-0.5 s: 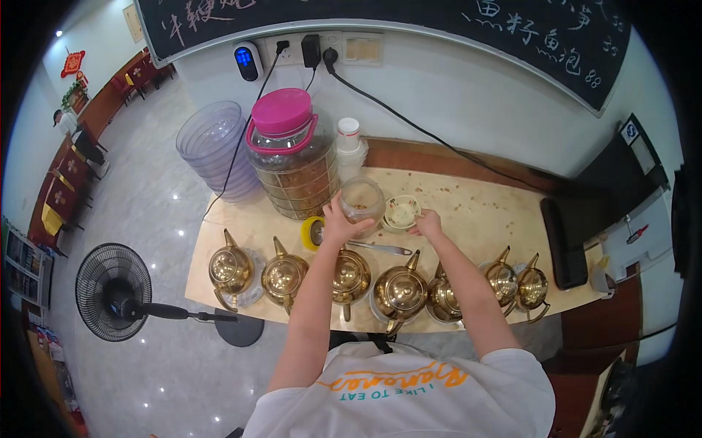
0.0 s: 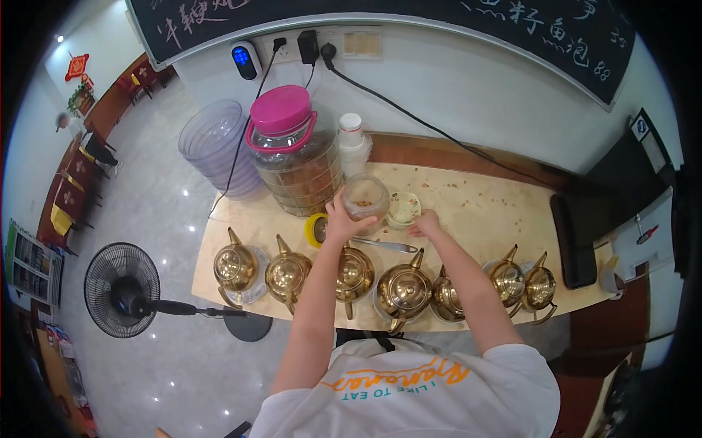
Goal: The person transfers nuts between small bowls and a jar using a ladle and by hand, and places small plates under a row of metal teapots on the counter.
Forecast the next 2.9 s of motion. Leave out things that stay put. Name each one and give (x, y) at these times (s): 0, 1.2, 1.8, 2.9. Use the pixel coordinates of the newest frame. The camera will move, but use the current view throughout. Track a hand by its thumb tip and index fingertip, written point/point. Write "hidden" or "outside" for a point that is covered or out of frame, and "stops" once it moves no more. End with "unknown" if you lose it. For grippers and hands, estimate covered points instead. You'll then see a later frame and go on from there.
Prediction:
metal ladle: (364, 241) (364, 241) (357, 244) (396, 199)
left hand: (374, 221)/(340, 187) (305, 226)/(303, 219) (313, 227)/(311, 222) (307, 211)/(308, 213)
right hand: (413, 216)/(412, 217) (427, 236)/(427, 241) (368, 247)/(372, 242) (421, 218)/(418, 210)

